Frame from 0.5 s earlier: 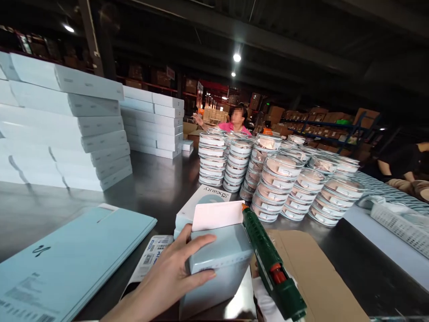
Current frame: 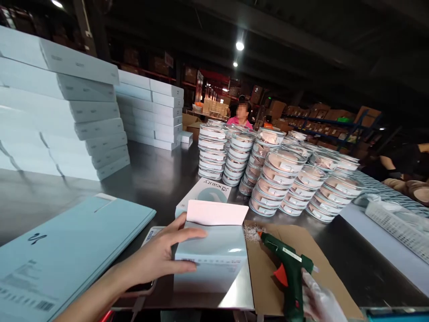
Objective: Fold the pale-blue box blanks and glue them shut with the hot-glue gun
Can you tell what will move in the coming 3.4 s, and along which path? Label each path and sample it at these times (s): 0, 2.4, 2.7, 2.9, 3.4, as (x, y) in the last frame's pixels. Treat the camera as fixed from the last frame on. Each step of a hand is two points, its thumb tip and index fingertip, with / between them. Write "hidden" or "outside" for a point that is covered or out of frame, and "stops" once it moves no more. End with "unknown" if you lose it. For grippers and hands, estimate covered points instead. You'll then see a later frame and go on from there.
folded pale-blue box: (212, 246) (205, 188) (205, 188) (205, 188) hidden
pale-blue box blank: (70, 250) (5, 271) (146, 278) (168, 267) (231, 239)
left hand: (191, 263)/(205, 237) (13, 198)/outside (82, 296)/(42, 311) (156, 242)/(153, 218) (215, 242)/(216, 219)

